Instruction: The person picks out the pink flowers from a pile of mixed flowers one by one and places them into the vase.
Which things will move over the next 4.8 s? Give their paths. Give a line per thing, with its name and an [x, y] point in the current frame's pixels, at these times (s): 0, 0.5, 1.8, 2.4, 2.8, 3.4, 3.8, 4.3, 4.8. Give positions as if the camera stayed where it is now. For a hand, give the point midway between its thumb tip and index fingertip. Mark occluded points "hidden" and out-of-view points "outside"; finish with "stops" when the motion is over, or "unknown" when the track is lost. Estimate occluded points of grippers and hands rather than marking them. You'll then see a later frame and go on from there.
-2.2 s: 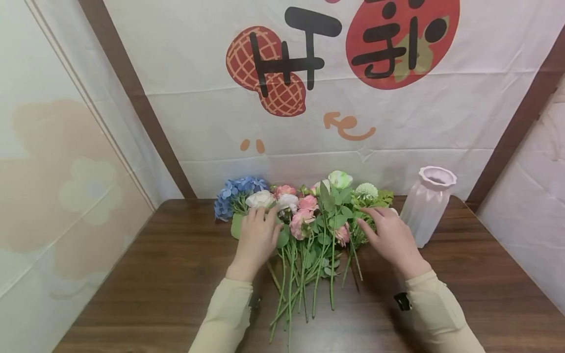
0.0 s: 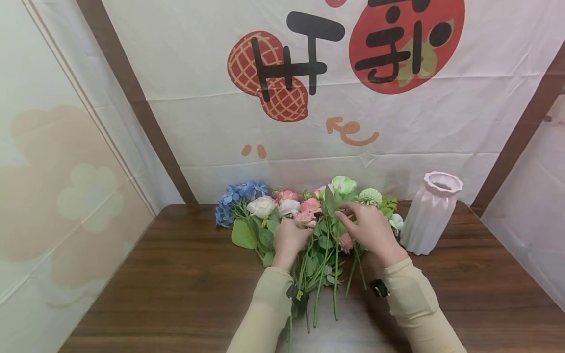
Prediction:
light pink flower spray: [309, 214] [309, 206] [297, 179] [291, 168] [293, 164] [293, 163] [295, 165] stops
left hand: [299, 234] [299, 224] [286, 201] [283, 191] [289, 187] [292, 186] [297, 188] stops
right hand: [324, 210] [323, 211] [324, 207] [317, 200] [314, 196] stops

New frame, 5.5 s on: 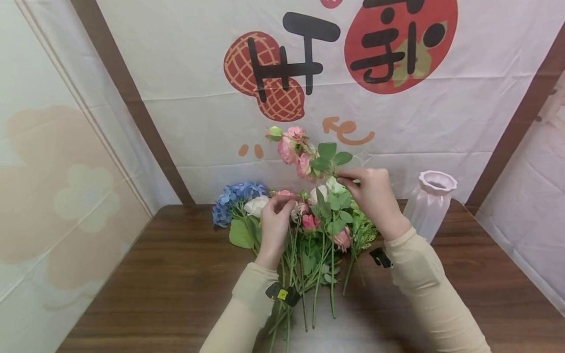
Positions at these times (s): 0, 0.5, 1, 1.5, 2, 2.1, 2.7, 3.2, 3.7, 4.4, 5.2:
light pink flower spray: [305, 155] [322, 128] [327, 108] [332, 100] [348, 100] [348, 102] [378, 105] [402, 103] [414, 115] [424, 125] [420, 133]
left hand: [283, 198] [266, 203] [244, 211] [232, 215] [220, 219] [217, 220] [206, 223] [203, 226] [199, 228] [189, 232] [182, 235]
right hand: [323, 176] [339, 152] [349, 134] [354, 125] [367, 125] [369, 128] [389, 135] [405, 140] [413, 150] [419, 160] [417, 162]

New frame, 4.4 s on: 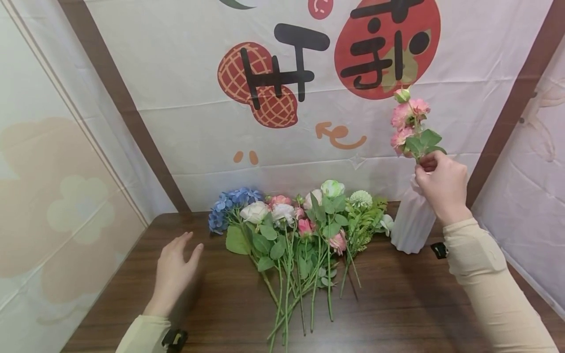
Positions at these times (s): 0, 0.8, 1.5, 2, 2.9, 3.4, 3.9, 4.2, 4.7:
light pink flower spray: [411, 128] [408, 136] [410, 143] [415, 148] [420, 155] stops
right hand: [408, 162] [407, 164] [414, 162] [417, 169] [420, 178] [431, 168] [439, 152] [414, 157] [377, 171]

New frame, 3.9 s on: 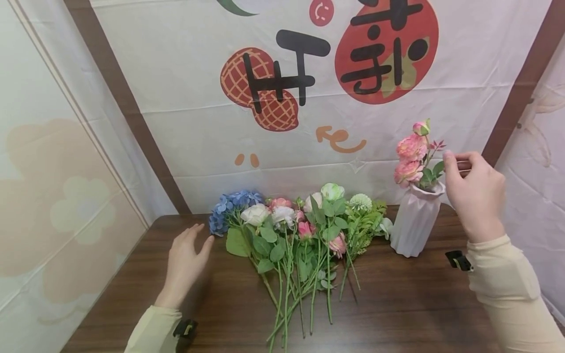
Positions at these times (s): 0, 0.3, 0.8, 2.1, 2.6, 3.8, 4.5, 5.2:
deep pink rose: [305, 229] [305, 229] [305, 229] [305, 229] [305, 229] [304, 225] [301, 214] [292, 193]
left hand: [196, 231] [214, 222] [238, 214] [289, 228] [292, 238] [293, 245] [294, 234] [286, 212]
right hand: [437, 156] [412, 160] [377, 174] [336, 205] [336, 203] [341, 200] [339, 202] [330, 200]

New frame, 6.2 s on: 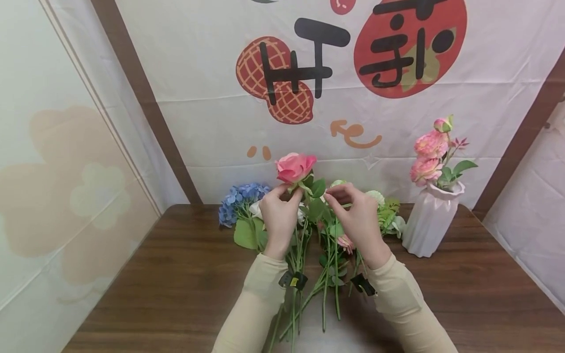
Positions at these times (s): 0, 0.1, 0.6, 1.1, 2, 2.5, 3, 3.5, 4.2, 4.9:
deep pink rose: [296, 168] [294, 167] [298, 167] [296, 168] [298, 174] [301, 175] [307, 166] [321, 152] [340, 136] [366, 131]
left hand: [290, 187] [289, 184] [295, 184] [299, 183] [304, 188] [306, 193] [291, 193] [272, 201] [247, 208] [225, 216]
right hand: [314, 194] [310, 195] [306, 195] [309, 195] [312, 195] [317, 195] [329, 179] [346, 162] [367, 143] [389, 144]

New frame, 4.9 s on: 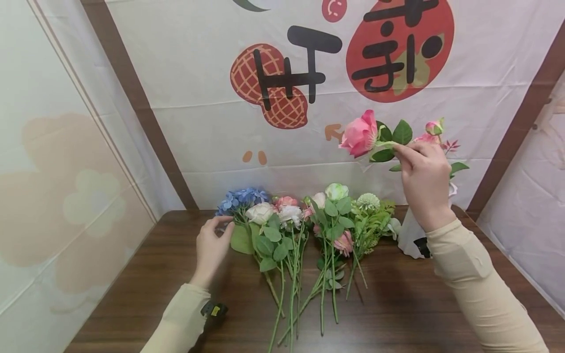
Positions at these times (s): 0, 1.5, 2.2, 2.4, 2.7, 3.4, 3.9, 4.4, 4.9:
deep pink rose: [359, 134] [424, 126] [464, 132] [466, 132] [465, 132] [480, 135] [482, 143] [480, 148] [476, 154]
left hand: [221, 220] [203, 228] [202, 229] [200, 230] [195, 231] [187, 233] [181, 233] [175, 235] [174, 235]
right hand: [381, 147] [422, 157] [441, 162] [444, 159] [444, 155] [454, 153] [454, 160] [452, 165] [448, 170]

